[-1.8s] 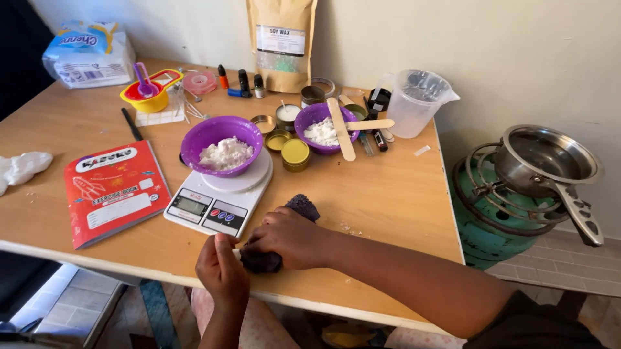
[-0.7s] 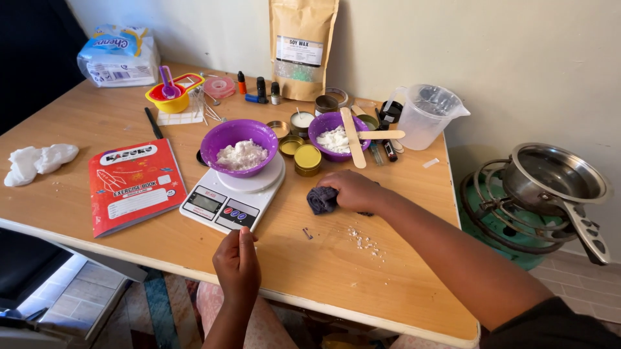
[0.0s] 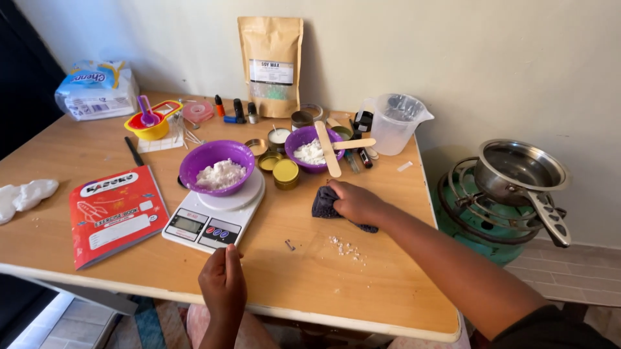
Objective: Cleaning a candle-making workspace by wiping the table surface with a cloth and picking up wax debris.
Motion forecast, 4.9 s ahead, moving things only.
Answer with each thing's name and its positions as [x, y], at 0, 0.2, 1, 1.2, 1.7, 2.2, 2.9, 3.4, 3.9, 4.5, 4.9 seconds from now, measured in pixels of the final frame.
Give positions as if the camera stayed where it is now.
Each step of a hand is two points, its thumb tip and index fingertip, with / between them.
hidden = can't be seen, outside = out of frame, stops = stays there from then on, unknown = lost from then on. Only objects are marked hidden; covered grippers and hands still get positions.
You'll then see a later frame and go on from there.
dark gray cloth: [332, 207] [330, 204] [337, 203] [329, 211] [353, 234] [320, 232] [313, 237] [315, 238] [347, 259] [360, 230] [410, 207]
right hand: [337, 202]/[326, 185] [334, 201]/[325, 184] [333, 208]/[329, 183] [330, 217]/[321, 204] [354, 232]/[336, 225] [333, 227]/[305, 228] [330, 229]/[295, 234] [336, 230]/[298, 235] [364, 276]/[346, 300] [367, 234]/[346, 221] [402, 198]/[403, 195]

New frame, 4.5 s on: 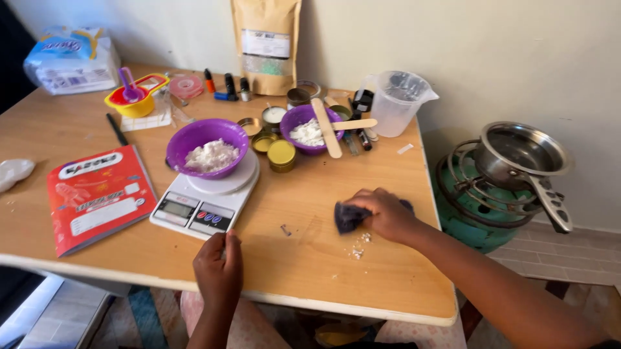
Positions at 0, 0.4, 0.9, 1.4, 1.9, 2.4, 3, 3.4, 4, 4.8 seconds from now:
dark gray cloth: [357, 215] [409, 192] [409, 222] [409, 240] [405, 245] [406, 245] [403, 247] [406, 246] [406, 246] [453, 251]
left hand: [229, 235]/[237, 251] [227, 233]/[237, 251] [229, 235]/[236, 256] [290, 234]/[284, 211] [407, 253]/[388, 222] [413, 261]/[378, 256] [394, 262]/[390, 248] [384, 267]/[384, 260] [267, 224]/[268, 197] [263, 212]/[267, 214]
right hand: [364, 219]/[343, 206] [401, 182]/[402, 179] [399, 214]/[389, 201] [408, 225]/[397, 219] [401, 229]/[390, 219] [404, 230]/[396, 225] [401, 231]/[395, 226] [406, 230]/[395, 222] [407, 230]/[395, 222] [453, 235]/[447, 229]

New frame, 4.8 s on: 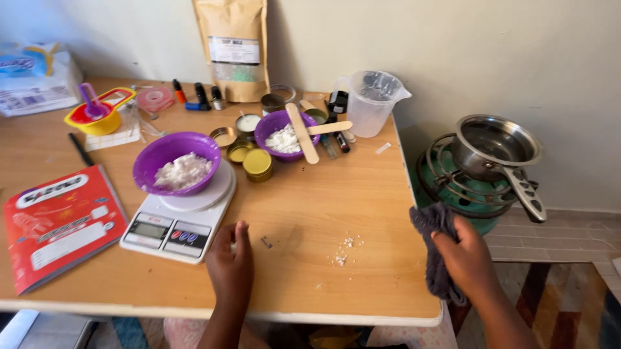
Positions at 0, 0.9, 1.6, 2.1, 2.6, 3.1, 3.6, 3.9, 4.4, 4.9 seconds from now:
dark gray cloth: [437, 250] [399, 238] [374, 215] [372, 224] [378, 258] [380, 228] [343, 238] [355, 230] [374, 230] [364, 257]
left hand: [241, 226]/[246, 227] [247, 230]/[252, 247] [250, 227]/[256, 243] [249, 231]/[253, 245] [253, 231]/[257, 247] stops
right hand: [435, 234]/[430, 228] [396, 219]/[395, 219] [370, 204]/[365, 201] [368, 210]/[358, 195] [377, 239]/[372, 227] [374, 213]/[369, 197] [341, 230]/[325, 224] [349, 224]/[333, 211] [366, 225]/[348, 210] [363, 244]/[353, 227]

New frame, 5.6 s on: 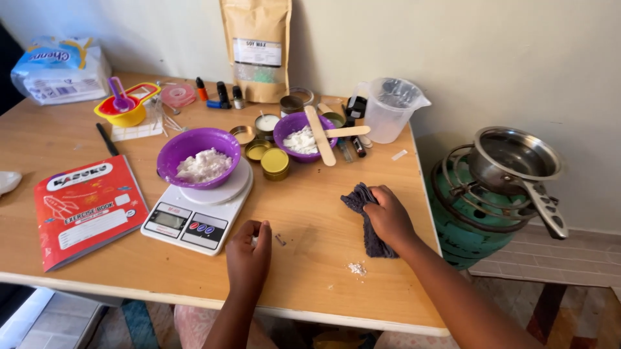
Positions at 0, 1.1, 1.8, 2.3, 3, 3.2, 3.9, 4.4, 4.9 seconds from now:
dark gray cloth: [369, 220] [346, 249] [385, 231] [404, 240] [382, 277] [405, 246] [389, 236] [347, 244] [370, 189]
small white wipe: hidden hidden [255, 239] [254, 242] [255, 242] [256, 242] [257, 242] [256, 240] [242, 243]
left hand: [265, 224]/[268, 238] [267, 224]/[269, 238] [267, 225]/[268, 241] [266, 226]/[268, 241] [266, 225]/[269, 240] [266, 227]/[268, 241] [269, 225]/[271, 239] [266, 224]/[270, 240] [252, 224]/[261, 232]
right hand: [368, 203]/[367, 205] [343, 244]/[323, 240] [387, 221]/[375, 209] [402, 229]/[389, 210] [384, 258]/[373, 238] [402, 233]/[393, 214] [379, 222]/[368, 204] [344, 233]/[321, 225] [370, 176]/[369, 172]

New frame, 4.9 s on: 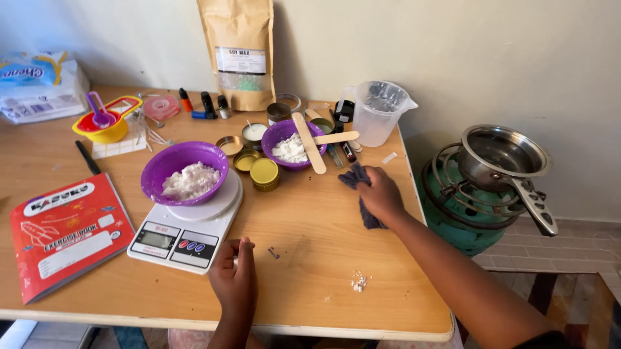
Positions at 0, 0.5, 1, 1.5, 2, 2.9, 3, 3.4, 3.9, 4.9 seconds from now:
dark gray cloth: [363, 196] [273, 237] [367, 195] [290, 226] [299, 229] stops
small white wipe: [235, 261] [232, 262] [218, 266] [222, 233] [266, 248] [349, 277] [346, 274] [353, 280] [345, 334] [364, 253]
left hand: [244, 240]/[254, 248] [240, 242]/[251, 252] [230, 246]/[233, 255] [215, 232]/[210, 224] [312, 261]/[328, 255] [339, 277]/[334, 270] [331, 274]/[329, 270] [353, 279]/[341, 287] outside/[384, 324] [342, 276]/[353, 252]
right hand: [362, 183]/[360, 178] [278, 234]/[261, 221] [362, 186]/[362, 181] [291, 226]/[273, 209] [313, 290]/[291, 227] [365, 271]/[364, 276] [367, 267]/[367, 273] [357, 288]/[350, 281] [365, 331]/[348, 312] [377, 262]/[364, 246]

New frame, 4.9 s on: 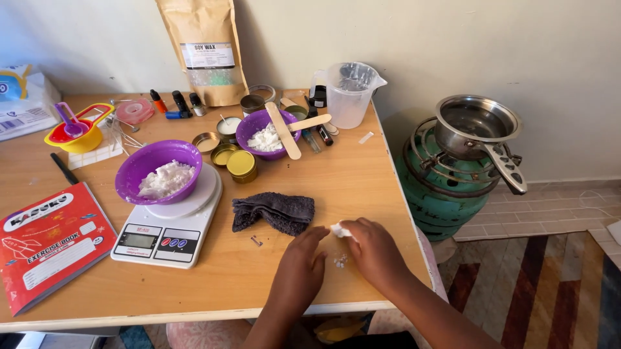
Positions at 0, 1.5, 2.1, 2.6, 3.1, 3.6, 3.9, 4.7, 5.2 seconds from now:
small white wipe: [340, 230] [376, 233] [356, 258] [346, 259] [361, 263] [352, 234] [327, 255] [344, 265] [384, 239]
left hand: [318, 253]/[328, 229] [296, 246]/[308, 241] [352, 260]/[343, 260] [344, 254]/[341, 242] [336, 252]/[336, 245] [283, 247]/[291, 242] [282, 247]/[290, 243] [286, 250]/[293, 245] [288, 252]/[293, 242]
right hand: [353, 236]/[340, 222] [376, 224]/[366, 216] [356, 253]/[348, 239] [355, 259]/[342, 253] [360, 262]/[352, 246] [363, 240]/[352, 225] [346, 270]/[322, 252] [355, 265]/[338, 260] [385, 241]/[373, 235]

